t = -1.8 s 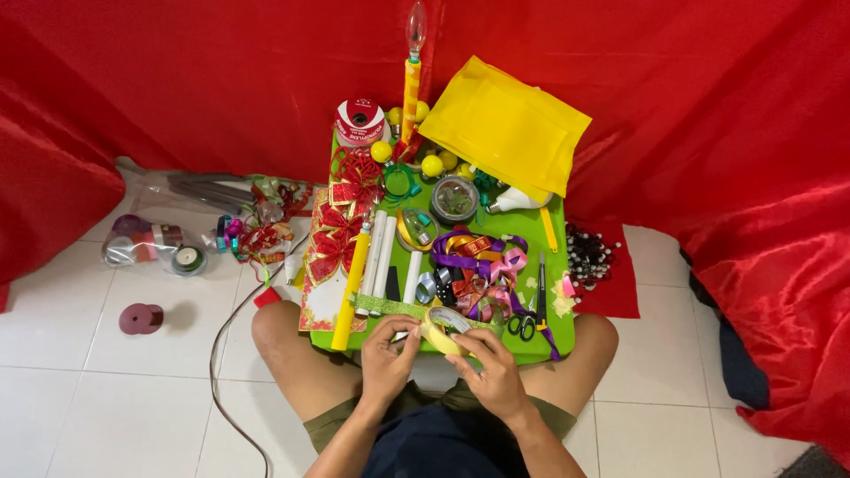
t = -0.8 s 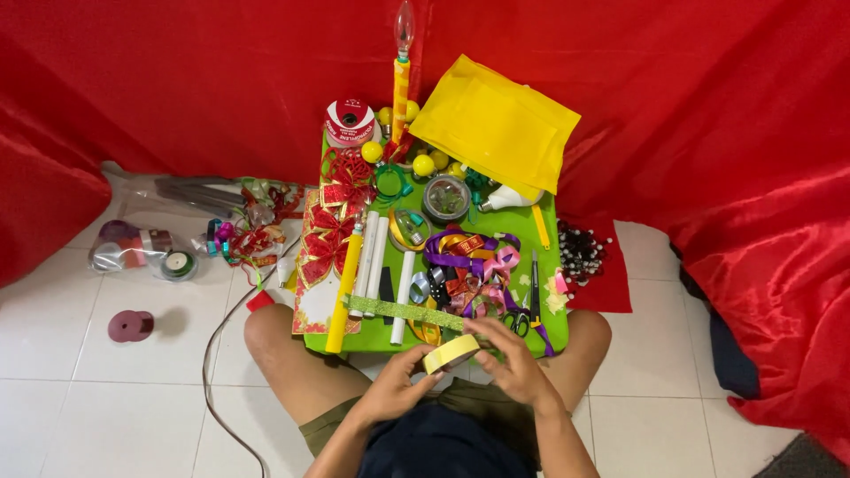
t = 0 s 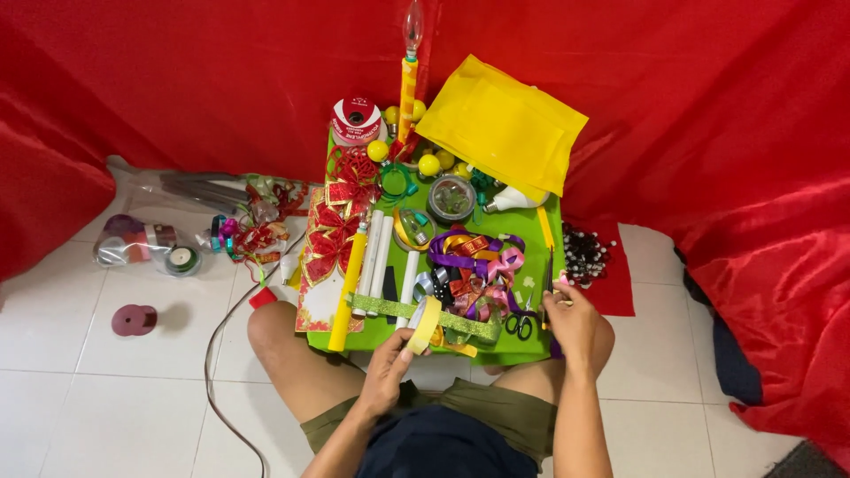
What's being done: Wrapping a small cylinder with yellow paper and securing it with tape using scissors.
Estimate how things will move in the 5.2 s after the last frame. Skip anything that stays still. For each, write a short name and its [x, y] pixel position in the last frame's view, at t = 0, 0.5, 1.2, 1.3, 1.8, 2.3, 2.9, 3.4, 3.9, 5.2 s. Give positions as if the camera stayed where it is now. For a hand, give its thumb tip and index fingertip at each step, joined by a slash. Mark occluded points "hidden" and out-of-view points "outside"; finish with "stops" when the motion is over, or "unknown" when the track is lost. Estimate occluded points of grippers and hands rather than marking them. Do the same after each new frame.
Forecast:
yellow masking tape roll: [424, 325] [414, 309] [405, 307] [406, 307] [414, 308] [415, 307] [416, 308] [418, 308] [415, 305] [402, 315]
black and yellow craft knife: [547, 287] [496, 334] [463, 356] [453, 360] [448, 354] [449, 353] [451, 355] [451, 355] [446, 357] [530, 292]
left hand: [409, 349]/[424, 345] [388, 327]/[416, 324] [380, 324]/[407, 321] [385, 326]/[409, 325] [413, 332]/[415, 333] [414, 333]/[418, 333] [417, 335]/[421, 330] [417, 335]/[423, 330] [411, 333]/[419, 328] [397, 337]/[406, 331]
right hand: [545, 295]/[551, 286] [500, 343]/[491, 320] [466, 364]/[458, 345] [457, 368]/[452, 349] [447, 364]/[446, 343] [449, 365]/[446, 342] [453, 366]/[449, 343] [453, 365]/[452, 343] [448, 363]/[448, 340] [527, 467]/[495, 416]

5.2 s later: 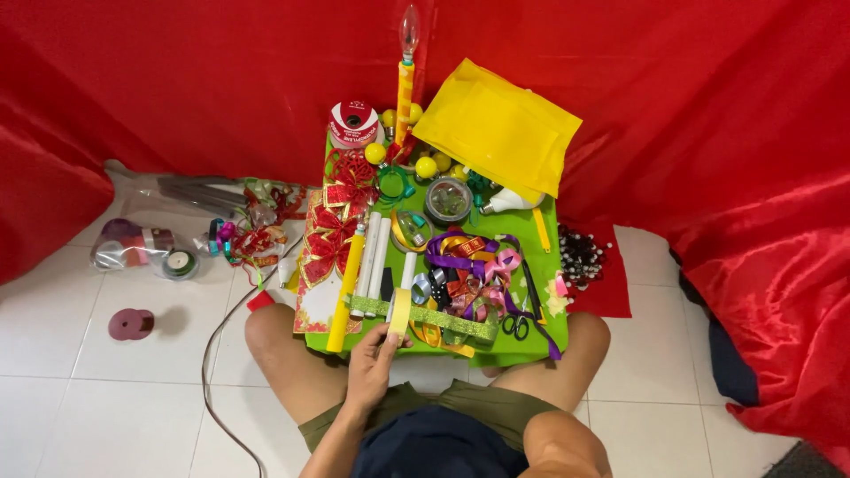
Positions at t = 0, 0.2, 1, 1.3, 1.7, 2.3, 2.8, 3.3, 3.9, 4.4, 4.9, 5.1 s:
yellow masking tape roll: [400, 313] [398, 312] [439, 346] [466, 320] [527, 271] stops
green glitter ribbon strip: [424, 316] [424, 316] [424, 316] [424, 316] [424, 316] [424, 316] [424, 316] [424, 316] [424, 316] [450, 322] [396, 297] [405, 284]
small piece of masking tape: hidden hidden hidden [403, 332] [384, 333] [416, 346] [422, 350] [422, 353] [416, 339] hidden hidden hidden
left hand: [395, 336]/[404, 329] [393, 336]/[402, 328] [424, 357]/[437, 352] [405, 332]/[419, 328] [384, 336]/[393, 326] [416, 348]/[412, 334] [420, 354]/[418, 341] [422, 357]/[420, 347] [344, 299]/[343, 290] [346, 268]/[335, 256] [356, 269]/[340, 258] [355, 271]/[342, 258]
right hand: [523, 456]/[492, 408] [491, 431]/[484, 381] [462, 345]/[446, 326] [492, 321]/[492, 299] [546, 279]/[552, 274] [433, 358]/[427, 343] [432, 354]/[428, 355] [432, 356]/[426, 356] [420, 342]/[424, 330] [368, 320]/[382, 308] [398, 301]/[391, 293] [429, 282]/[413, 277]

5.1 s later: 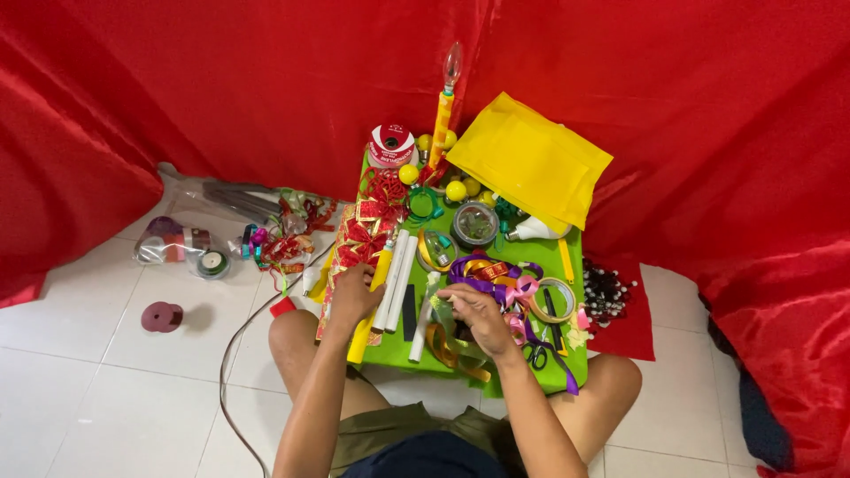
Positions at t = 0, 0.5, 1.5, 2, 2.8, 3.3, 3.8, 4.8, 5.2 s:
green glitter ribbon strip: [433, 301] [440, 303] [453, 323] [452, 327] [455, 325] [456, 322] [459, 323] [452, 327] [451, 327]
yellow tube candle with clear bulb: [373, 296] [400, 327] [427, 346] stops
left hand: [383, 285]/[371, 271] [407, 314]/[402, 292] [431, 344]/[432, 308] [428, 344]/[429, 306] [430, 344]/[434, 307] [431, 344]/[436, 308] [431, 344]/[437, 309] [433, 346]/[428, 305] [433, 351]/[427, 305]
right hand: [455, 302]/[439, 296] [485, 324]/[455, 314] [480, 340]/[458, 328] [484, 341]/[463, 331] [487, 341]/[468, 332] [489, 338]/[471, 329] [489, 338]/[472, 328] [484, 340]/[468, 330] [483, 341]/[466, 331]

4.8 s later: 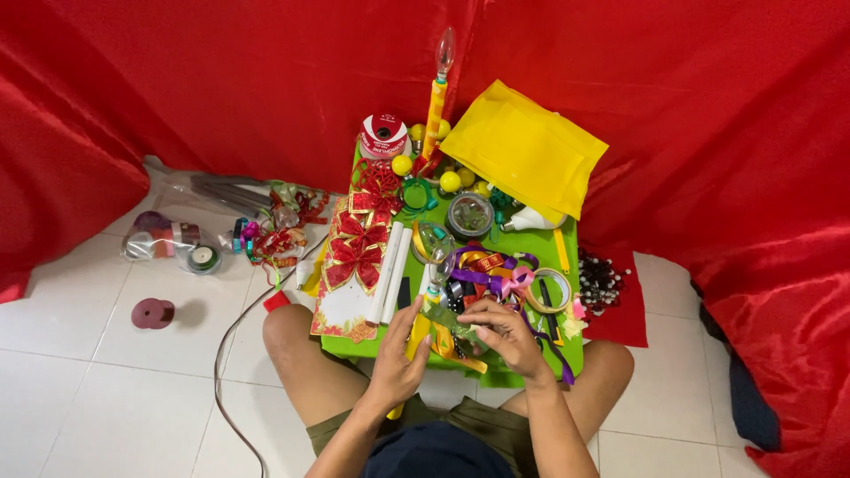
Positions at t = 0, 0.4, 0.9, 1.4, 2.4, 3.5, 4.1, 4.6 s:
left hand: [428, 338]/[422, 297] [427, 342]/[421, 297] [429, 342]/[421, 298] [426, 342]/[416, 296] [423, 341]/[410, 297] [423, 340]/[412, 297] [407, 331]/[408, 309] [417, 337]/[416, 313]
right hand: [479, 331]/[462, 321] [477, 332]/[461, 322] [477, 333]/[460, 322] [475, 335]/[460, 323] [479, 342]/[467, 339] [488, 345]/[477, 343] stops

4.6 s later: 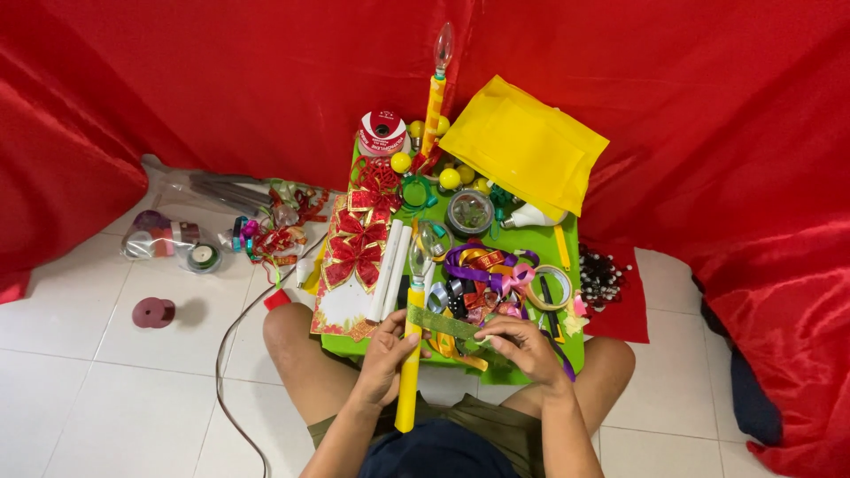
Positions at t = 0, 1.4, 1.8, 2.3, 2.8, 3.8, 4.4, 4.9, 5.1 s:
yellow tube candle with clear bulb: [412, 349] [417, 347] [421, 342] [418, 343] [418, 340] [424, 337] stops
small piece of masking tape: [483, 339] [481, 340] [483, 341] [481, 342] [480, 341] [474, 344] [469, 344] stops
left hand: [416, 336]/[416, 312] [429, 343]/[427, 316] [422, 335]/[426, 314] [425, 336]/[425, 316] [421, 335]/[428, 317] stops

